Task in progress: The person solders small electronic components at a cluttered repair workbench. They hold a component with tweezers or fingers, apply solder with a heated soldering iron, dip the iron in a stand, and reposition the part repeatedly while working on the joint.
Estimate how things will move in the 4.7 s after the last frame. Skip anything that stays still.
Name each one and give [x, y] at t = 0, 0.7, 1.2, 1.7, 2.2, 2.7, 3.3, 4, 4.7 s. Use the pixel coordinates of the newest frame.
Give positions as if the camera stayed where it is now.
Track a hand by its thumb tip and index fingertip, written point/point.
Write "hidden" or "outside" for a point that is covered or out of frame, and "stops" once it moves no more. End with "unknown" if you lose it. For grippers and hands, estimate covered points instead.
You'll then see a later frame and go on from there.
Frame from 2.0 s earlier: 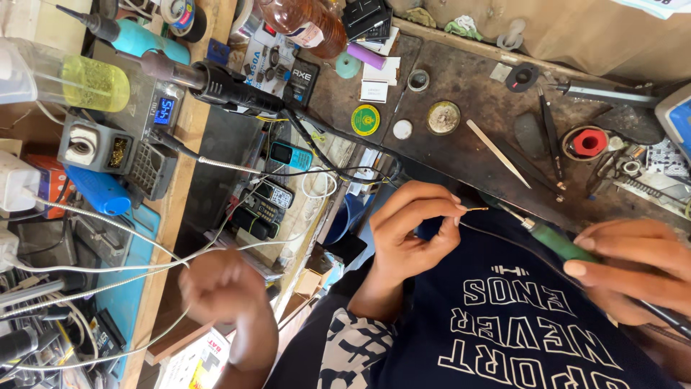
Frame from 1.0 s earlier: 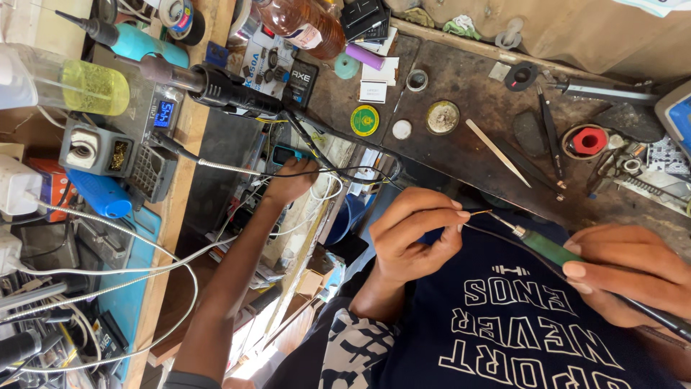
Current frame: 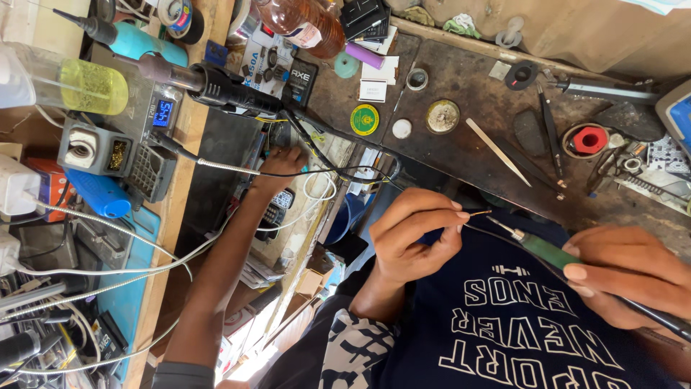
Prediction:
green and black soldering iron: [591, 278] [591, 275] [593, 276] [593, 276] [593, 275] [593, 275] [593, 274] [593, 278] [598, 231]
small gold component with thin lead: [477, 214] [480, 214] [479, 215] [479, 214] [479, 216] [479, 216] [479, 216] [479, 216] [469, 167]
left hand: [460, 218]/[457, 215] [461, 219]/[460, 216] [462, 220]/[459, 217] [461, 218]/[460, 216] [461, 221]/[460, 216] [462, 219]/[461, 216] [461, 220]/[460, 215] [461, 220]/[460, 215] [458, 172]/[460, 163]
right hand: [569, 276]/[574, 269] [567, 270]/[575, 265] [566, 273]/[575, 268] [570, 277]/[577, 268] [568, 272]/[575, 265] [569, 276]/[577, 269] [568, 273]/[575, 264] [570, 276]/[576, 267] [578, 231]/[585, 223]

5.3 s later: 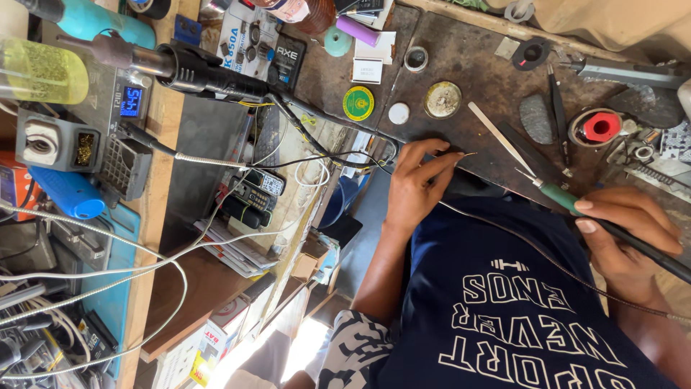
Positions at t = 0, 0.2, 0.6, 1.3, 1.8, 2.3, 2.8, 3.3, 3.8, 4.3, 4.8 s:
green and black soldering iron: [598, 219] [598, 218] [620, 221] [647, 232] [653, 236] [657, 237] [660, 239] [658, 241] [596, 206] [545, 170] [516, 154]
black tweezers: [559, 117] [559, 117] [559, 117] [559, 117] [559, 117] [559, 117] [564, 116] [568, 117] [463, 157] [399, 129] [388, 159]
left hand: [453, 166]/[459, 154] [451, 168]/[459, 154] [465, 158]/[466, 145] [495, 155]/[516, 139] [549, 178]/[561, 172] [550, 180]/[573, 167] [537, 101]/[555, 88] [540, 96]/[558, 82] [441, 152]/[439, 140] [445, 145]/[435, 134] [434, 164]/[422, 151]
right hand: [579, 213]/[583, 208] [578, 212]/[584, 206] [604, 216]/[605, 206] [623, 224]/[621, 211] [632, 229]/[630, 215] [631, 228]/[630, 213] [638, 229]/[638, 217] [636, 233]/[635, 219] [566, 201]/[570, 192] [521, 170]/[526, 153] [508, 167]/[504, 144]

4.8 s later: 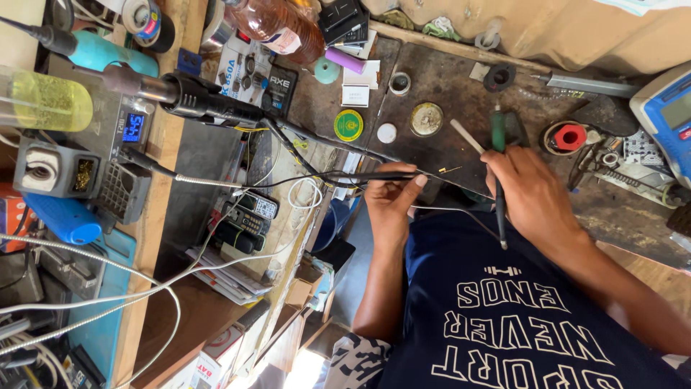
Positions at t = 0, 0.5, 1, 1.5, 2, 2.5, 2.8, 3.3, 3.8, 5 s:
green and black soldering iron: [499, 168] [588, 223] [530, 223] [530, 219] [568, 219] [551, 216] [551, 215] [551, 214] [551, 214] [494, 153]
black tweezers: [380, 176] [469, 201] [687, 258] outside [392, 191] [429, 153] [433, 144] [432, 143] [429, 143] [382, 162]
flat pointed metal file: [475, 144] [542, 202] outside hidden hidden hidden hidden hidden hidden hidden
left hand: [424, 180]/[411, 168] [523, 221]/[532, 213] outside outside [425, 186]/[419, 173] [450, 157]/[445, 146] [451, 155]/[447, 144] [451, 154]/[448, 144] [452, 152]/[447, 141] [411, 153]/[396, 149]
right hand: [492, 179]/[487, 159] [540, 225]/[566, 215] [519, 229]/[523, 215] [521, 241]/[525, 223] [540, 218]/[547, 209] [523, 212]/[528, 204] [521, 212]/[526, 204] [520, 213]/[525, 205] [520, 212]/[524, 205] [465, 150]/[470, 132]

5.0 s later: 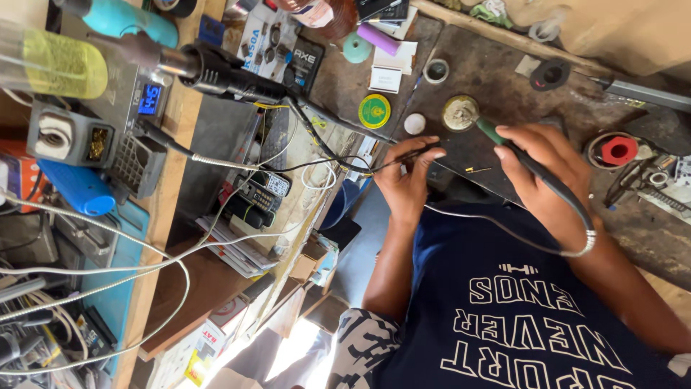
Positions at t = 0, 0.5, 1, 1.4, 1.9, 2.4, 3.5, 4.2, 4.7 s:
green and black soldering iron: [529, 162] [524, 156] [540, 165] [569, 220] [570, 234] [564, 239] stops
small gold component with thin lead: [475, 170] [475, 170] [475, 170] [476, 170] [489, 171] stops
black tweezers: [406, 158] [408, 171] [413, 174] [441, 189] [459, 201] stops
left hand: [437, 149]/[421, 143] [435, 166]/[423, 158] [441, 170]/[429, 162] [475, 187]/[459, 177] [491, 191]/[473, 181] stops
right hand: [497, 154]/[506, 136] [496, 142]/[506, 125] [515, 154]/[523, 137] [549, 213]/[556, 201] [539, 228]/[551, 210] [536, 228]/[540, 214] [529, 229]/[527, 215] [529, 227]/[527, 214] [532, 228]/[534, 215]

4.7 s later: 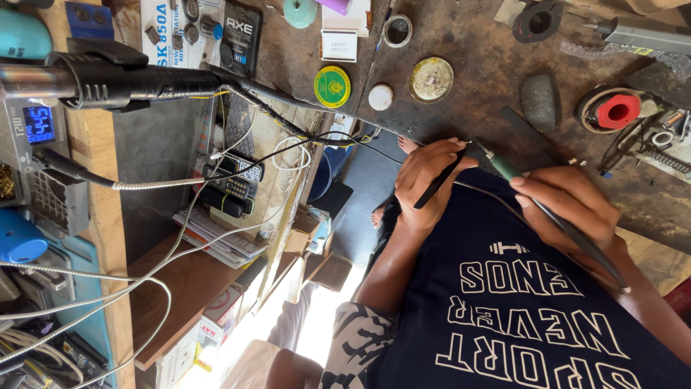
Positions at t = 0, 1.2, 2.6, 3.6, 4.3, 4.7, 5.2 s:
green and black soldering iron: [547, 209] [570, 180] stops
right hand: [518, 197]/[520, 185] [527, 169]/[539, 153] [531, 165]/[539, 152] [533, 166]/[541, 153] [528, 166]/[537, 155] stops

